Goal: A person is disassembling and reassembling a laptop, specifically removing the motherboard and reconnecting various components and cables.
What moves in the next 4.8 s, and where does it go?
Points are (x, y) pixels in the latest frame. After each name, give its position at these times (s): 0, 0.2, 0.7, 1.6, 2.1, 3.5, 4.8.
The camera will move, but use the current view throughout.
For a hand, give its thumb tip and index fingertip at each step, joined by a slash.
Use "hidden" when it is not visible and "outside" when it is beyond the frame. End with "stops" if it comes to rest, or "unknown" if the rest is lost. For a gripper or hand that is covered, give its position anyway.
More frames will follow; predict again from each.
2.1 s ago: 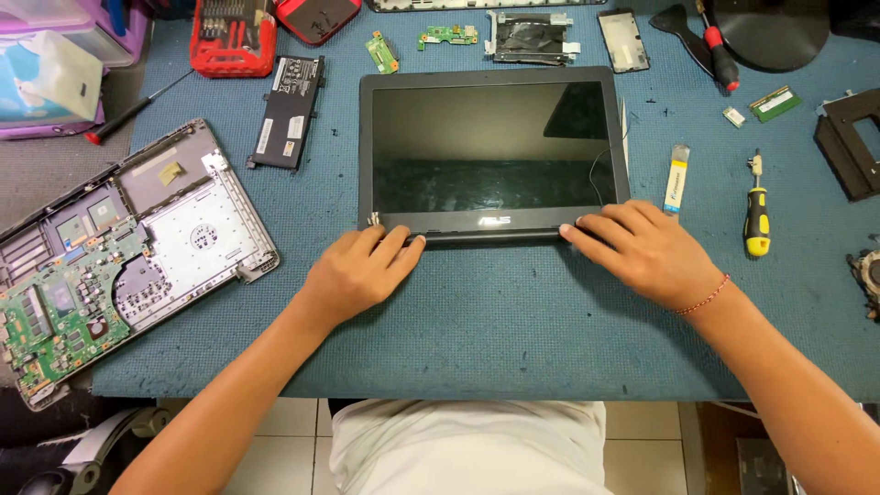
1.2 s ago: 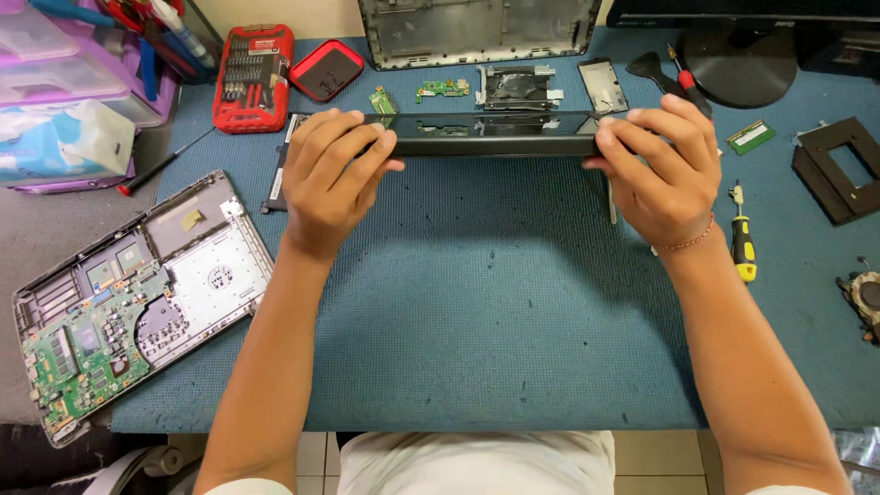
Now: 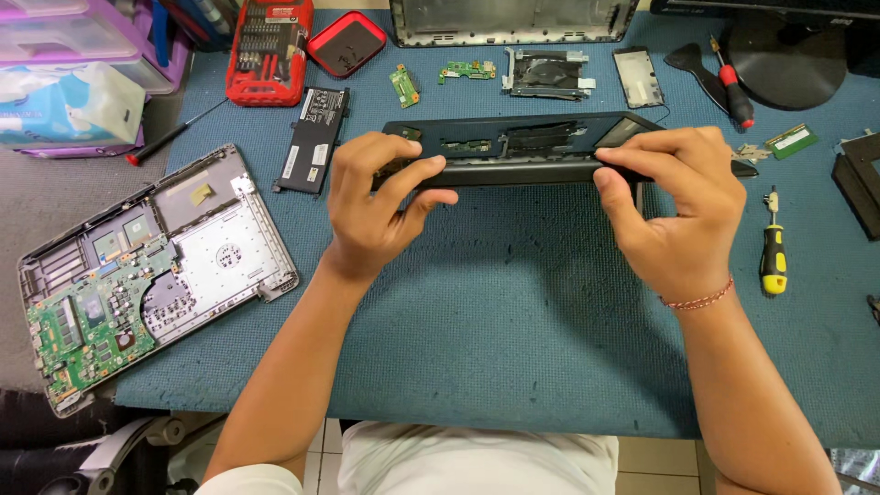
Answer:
left hand: (453, 192)/(439, 159) (450, 186)/(434, 155) (453, 189)/(436, 157) (439, 192)/(434, 161) (447, 186)/(435, 156) (458, 186)/(458, 160) (438, 193)/(433, 155)
right hand: (601, 162)/(602, 156) (583, 172)/(582, 155) (533, 190)/(526, 160) (480, 193)/(481, 159) (650, 181)/(671, 157) (638, 175)/(634, 166) (638, 187)/(643, 173)

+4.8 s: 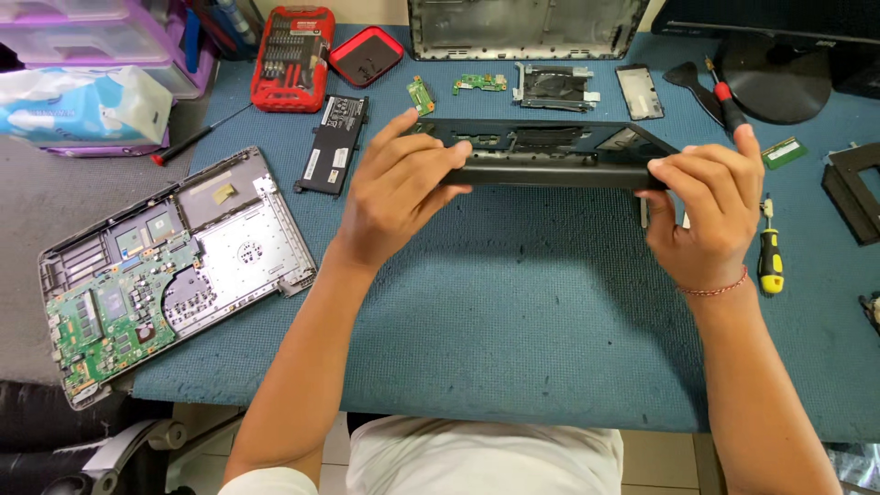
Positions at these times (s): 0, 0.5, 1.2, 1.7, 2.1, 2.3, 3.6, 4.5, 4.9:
black ASUS laptop screen assembly: (543, 151) (521, 193) (526, 189) (535, 180) (518, 209) stops
laptop base with green motherboard: (175, 275) (175, 275) (175, 275) (175, 275) (175, 275) (175, 275) (185, 289) (498, 107) (478, 107)
thin black antenna wire: hidden (610, 199) (632, 261) (654, 255) (646, 242) (649, 243) hidden hidden (625, 216)
left hand: (466, 183)/(463, 147) (456, 265)/(455, 252) (539, 268)/(547, 262) (545, 260)/(554, 255) (420, 184)/(392, 157) (358, 164)/(345, 135) (28, 359)/(52, 361) (364, 110)/(355, 101) (347, 131)/(343, 118)
right hand: (648, 182)/(652, 169) (625, 262)/(619, 243) (635, 263)/(622, 264) (676, 246)/(657, 251) (649, 221)/(652, 228) (654, 229)/(656, 221) (294, 256)/(301, 220) (646, 150)/(646, 116) (624, 209)/(624, 191)

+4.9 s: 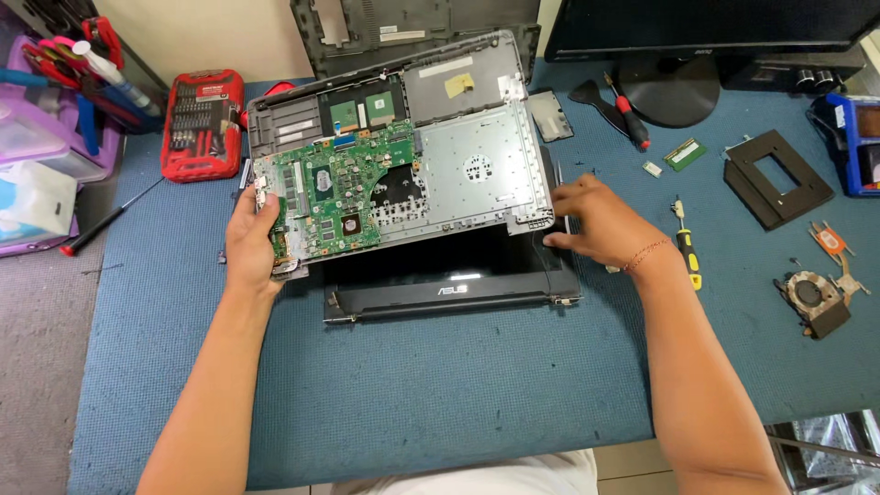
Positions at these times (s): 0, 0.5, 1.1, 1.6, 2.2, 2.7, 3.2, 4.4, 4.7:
laptop base with green motherboard: (399, 155) (424, 188) (435, 203) (439, 206) (444, 213) (442, 227) stops
left hand: (265, 203)/(260, 188) (318, 209)/(298, 191) (333, 242)/(311, 218) (332, 263)/(316, 225) (338, 266)/(308, 241) (340, 268)/(321, 240) (327, 264)/(312, 218) (314, 319)/(309, 286) (313, 321)/(317, 302)
right hand: (548, 241)/(544, 223) (579, 224)/(565, 226) (558, 247)/(579, 251) (571, 255)/(590, 257) (573, 257)/(594, 262) (568, 259)/(588, 267) (566, 258)/(592, 269) (569, 262)/(601, 270) (566, 266)/(583, 274)

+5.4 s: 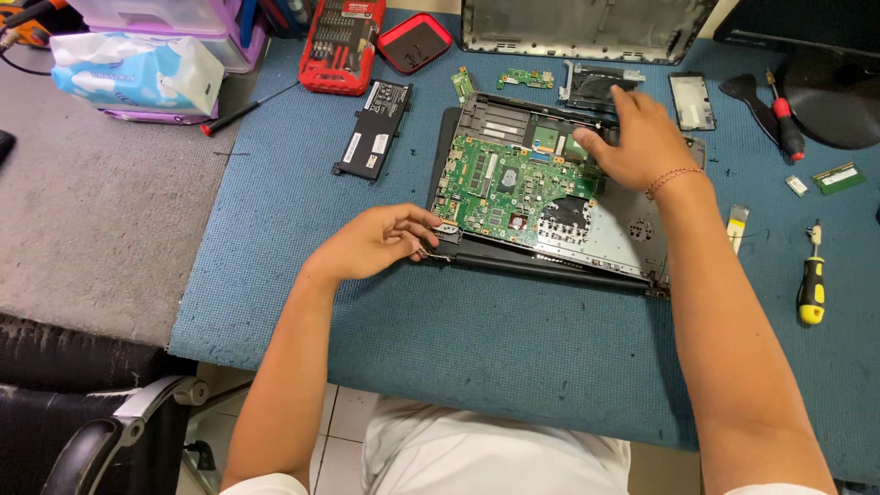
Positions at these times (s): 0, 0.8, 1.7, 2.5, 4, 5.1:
black display cable with connector: (429, 252) (436, 250) (451, 242) (450, 242) (444, 234) (444, 234)
left hand: (416, 242)/(439, 226) (430, 246)/(445, 226) (448, 231)/(448, 226) (445, 229)/(448, 228) (421, 209)/(419, 202) (422, 208)/(422, 179)
right hand: (580, 132)/(617, 85) (580, 135)/(605, 98) (601, 127)/(622, 99) (642, 127)/(643, 120) (648, 149)/(651, 128) (698, 235)/(701, 208)

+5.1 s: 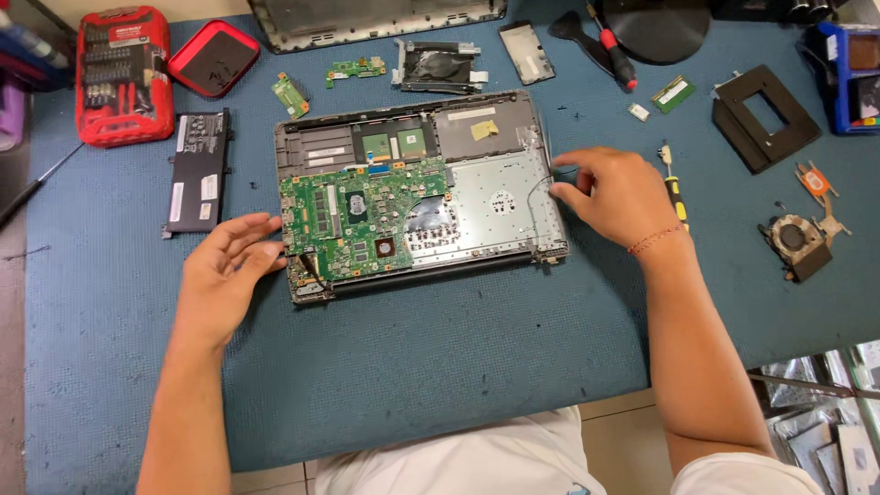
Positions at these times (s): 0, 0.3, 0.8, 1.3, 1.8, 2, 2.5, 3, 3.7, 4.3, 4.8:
left hand: (275, 250)/(266, 217) (289, 270)/(296, 234) (304, 277)/(302, 254) (294, 277)/(300, 253) (292, 279)/(294, 244) (286, 273)/(285, 238) (278, 272)/(279, 237) stops
right hand: (563, 190)/(559, 163) (573, 174)/(579, 146) (479, 204)/(469, 193) (311, 258)/(302, 270) (317, 256)/(319, 263) (317, 257)/(315, 264) (318, 260)/(320, 265) (315, 262)/(325, 267) (323, 268)/(317, 274) stops

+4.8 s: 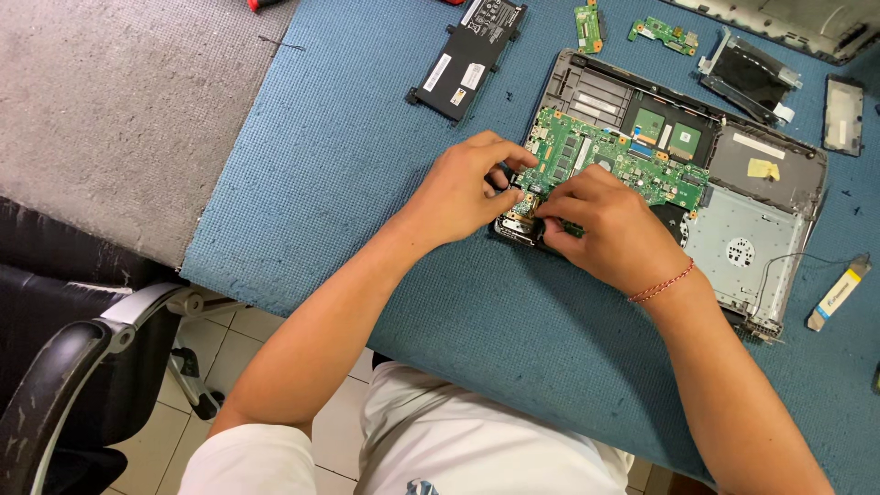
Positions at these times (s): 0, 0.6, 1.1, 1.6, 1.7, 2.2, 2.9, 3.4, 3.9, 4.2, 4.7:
right hand: (545, 219)/(543, 218) (546, 217)/(543, 216) (545, 218)/(544, 216) (545, 217)/(545, 216) (546, 218)/(547, 217) (553, 218)/(548, 220) (555, 213)/(549, 218) (559, 208)/(547, 214) (559, 210)/(548, 211) (549, 212)/(557, 205) (546, 210)/(552, 207)

